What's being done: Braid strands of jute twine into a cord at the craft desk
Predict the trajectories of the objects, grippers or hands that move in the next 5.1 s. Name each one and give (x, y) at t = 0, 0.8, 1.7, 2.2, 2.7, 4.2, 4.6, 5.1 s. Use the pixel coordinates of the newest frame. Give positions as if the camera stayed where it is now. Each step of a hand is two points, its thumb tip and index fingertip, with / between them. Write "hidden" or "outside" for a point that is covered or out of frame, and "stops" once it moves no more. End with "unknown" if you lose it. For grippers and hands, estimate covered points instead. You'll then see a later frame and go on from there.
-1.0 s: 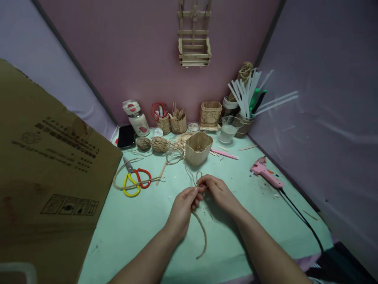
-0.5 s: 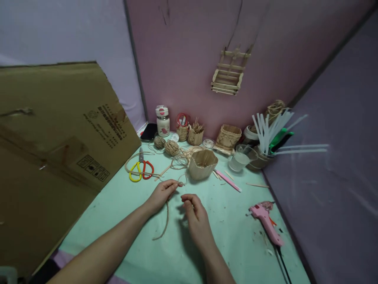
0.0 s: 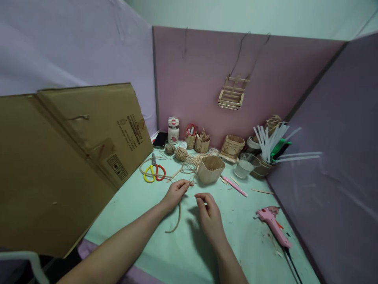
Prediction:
partly braided jute twine cord: (180, 207) (178, 210) (179, 218) (177, 213) stops
left hand: (190, 183)/(193, 185) (190, 188)/(193, 188) (190, 199)/(191, 202) (183, 190)/(187, 191) stops
right hand: (198, 198)/(194, 198) (196, 182)/(194, 187) (199, 181)/(198, 186) (194, 185)/(194, 188) (201, 185)/(197, 190) (185, 191)/(187, 191) (185, 193)/(185, 191) (188, 187)/(187, 189)

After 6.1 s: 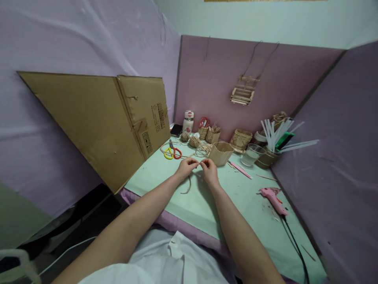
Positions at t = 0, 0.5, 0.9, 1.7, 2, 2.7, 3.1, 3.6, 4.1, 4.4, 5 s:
left hand: (199, 163)/(198, 163) (197, 162)/(196, 162) (199, 163)/(198, 163) (198, 163)/(199, 162) (198, 164)/(199, 164) (199, 162)/(197, 163) (200, 167)/(201, 168) (200, 166)/(201, 168) (204, 170)/(201, 173) (205, 170)/(203, 173) (202, 165)/(203, 166)
right hand: (202, 162)/(202, 162) (201, 163)/(201, 164) (200, 163)/(200, 166) (201, 162)/(200, 163) (201, 164)/(200, 165) (198, 163)/(198, 163) (200, 162)/(200, 163) (200, 162)/(202, 164) (207, 159)/(209, 166) (208, 159)/(210, 165) (206, 158)/(207, 161)

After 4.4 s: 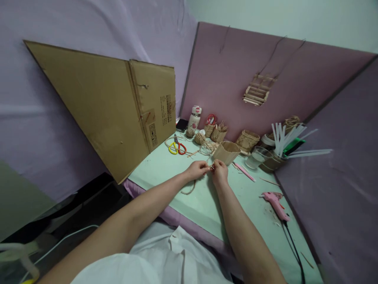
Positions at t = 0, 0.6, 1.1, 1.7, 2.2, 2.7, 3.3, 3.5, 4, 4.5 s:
left hand: (211, 169)/(208, 171) (209, 163)/(209, 164) (208, 161)/(208, 163) (211, 167)/(209, 170) (207, 162)/(207, 165) (204, 161)/(205, 164) (206, 162)/(205, 167) (206, 163)/(206, 167) (206, 163)/(205, 168) (204, 162)/(204, 162)
right hand: (215, 158)/(216, 164) (214, 156)/(214, 159) (212, 156)/(208, 158) (216, 158)/(215, 162) (213, 160)/(215, 162) (207, 161)/(205, 162) stops

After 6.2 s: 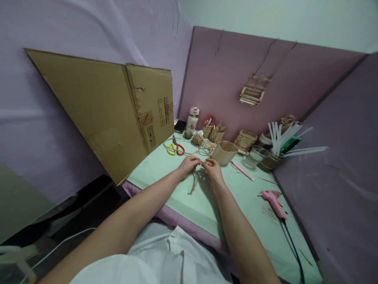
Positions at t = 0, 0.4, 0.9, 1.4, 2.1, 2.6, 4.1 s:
left hand: (201, 162)/(201, 162) (203, 163)/(202, 162) (203, 162)/(202, 160) (201, 160)/(200, 161) (204, 165)/(204, 168) (206, 168)/(204, 171) (207, 164)/(207, 165)
right hand: (202, 162)/(206, 159) (203, 161)/(206, 160) (204, 159)/(203, 160) (203, 161)/(202, 162) (204, 160)/(205, 161) (209, 159)/(210, 162) (214, 154)/(209, 159)

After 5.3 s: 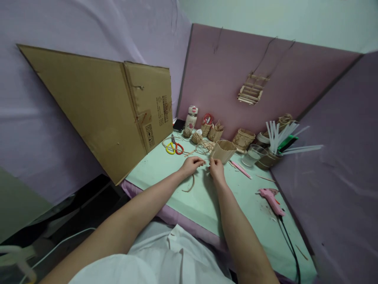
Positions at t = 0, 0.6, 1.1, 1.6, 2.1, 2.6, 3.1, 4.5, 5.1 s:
right hand: (210, 157)/(210, 161) (202, 162)/(200, 160) (206, 159)/(205, 161) (204, 159)/(203, 162) (204, 159)/(206, 159) (204, 159)/(207, 158) (203, 158)/(206, 158) (206, 159)/(205, 159) (204, 159)/(202, 159)

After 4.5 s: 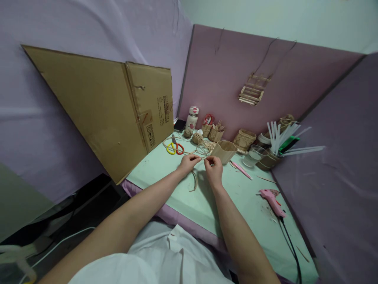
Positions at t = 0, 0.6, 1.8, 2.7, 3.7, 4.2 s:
partly braided jute twine cord: (194, 174) (194, 175) (194, 175) (196, 183) stops
left hand: (202, 158)/(202, 159) (202, 160)/(203, 161) (203, 160)/(202, 160) (207, 169)/(208, 173) (206, 165)/(206, 170) (211, 172)/(209, 176)
right hand: (206, 159)/(205, 160) (204, 159)/(203, 160) (202, 159)/(203, 160) (215, 157)/(215, 161) (207, 157)/(207, 160) (218, 155)/(218, 162)

